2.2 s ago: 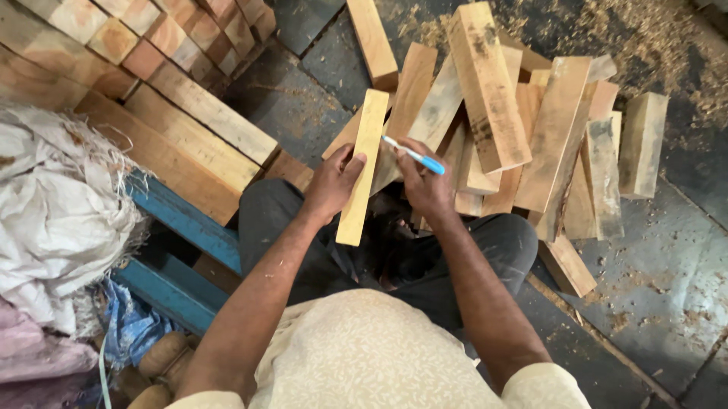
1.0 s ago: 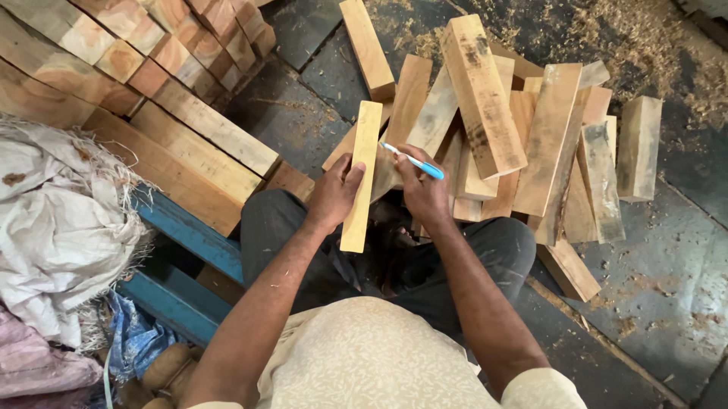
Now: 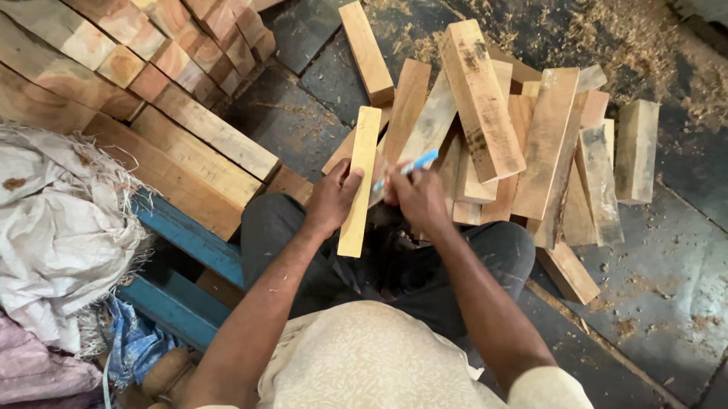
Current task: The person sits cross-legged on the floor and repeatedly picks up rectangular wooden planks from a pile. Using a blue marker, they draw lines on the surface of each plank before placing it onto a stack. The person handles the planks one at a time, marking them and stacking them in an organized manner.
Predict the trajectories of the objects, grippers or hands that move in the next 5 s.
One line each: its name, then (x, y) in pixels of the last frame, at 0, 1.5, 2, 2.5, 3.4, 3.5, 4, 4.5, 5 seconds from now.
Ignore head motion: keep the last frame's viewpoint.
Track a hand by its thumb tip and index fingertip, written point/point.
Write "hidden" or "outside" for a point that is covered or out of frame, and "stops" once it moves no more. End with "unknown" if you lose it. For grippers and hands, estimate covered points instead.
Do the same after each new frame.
thin yellow wooden strip: (359, 182) (326, 194) (341, 182) (356, 180) (357, 179) (358, 179) (358, 178) (357, 179) (285, 176)
blue and white marker: (408, 168) (404, 191) (399, 192) (429, 168) (410, 165) (411, 165) (408, 168) (405, 175) (349, 226)
left hand: (360, 170)/(358, 164) (316, 178)/(331, 179) (335, 171)/(341, 161) (356, 169)/(361, 162) (358, 168)/(361, 160) (358, 170)/(361, 160) (358, 169)/(358, 162) (356, 168)/(357, 163) (272, 166)/(281, 162)
right hand: (393, 168)/(391, 177) (361, 205)/(400, 176) (365, 212)/(397, 176) (421, 163)/(413, 152) (397, 162)/(395, 152) (399, 160)/(396, 152) (394, 167)/(391, 159) (389, 177)/(386, 182) (352, 233)/(349, 230)

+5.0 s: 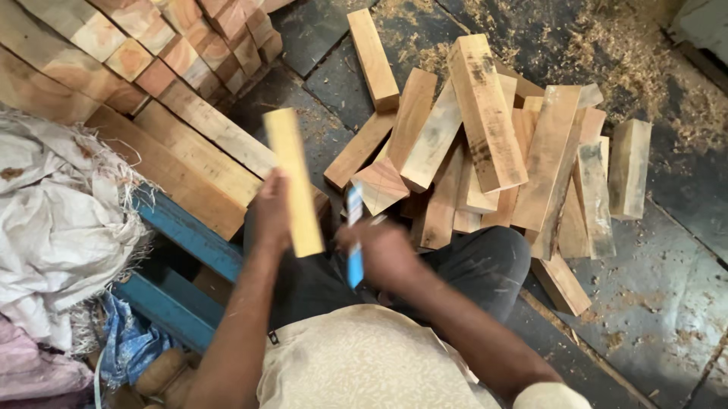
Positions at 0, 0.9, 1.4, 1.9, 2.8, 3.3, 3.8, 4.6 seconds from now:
thin yellow wooden strip: (293, 183) (261, 203) (264, 206) (277, 236) (250, 238) (191, 284) (161, 288) (266, 225)
blue and white marker: (355, 235) (453, 210) (495, 206) (580, 136) (241, 169) (223, 205) (285, 113) (384, 158)
gray-stained wooden block: (379, 191) (409, 204) (465, 186) (567, 148) hidden hidden (530, 151) (530, 151)
long brown wooden block: (166, 173) (166, 173) (166, 173) (166, 173) (166, 173) (152, 182) (190, 146) (362, 216)
left hand: (283, 173)/(290, 169) (245, 193)/(257, 186) (250, 200)/(259, 198) (263, 225)/(272, 219) (228, 235)/(242, 227) (162, 287)/(182, 272) (130, 294)/(150, 275) (245, 227)/(260, 213)
right hand: (358, 242)/(355, 239) (424, 246)/(452, 192) (449, 225)/(491, 190) (527, 143)/(554, 135) (230, 192)/(241, 171) (201, 220)/(222, 224) (256, 140)/(270, 118) (363, 189)/(377, 155)

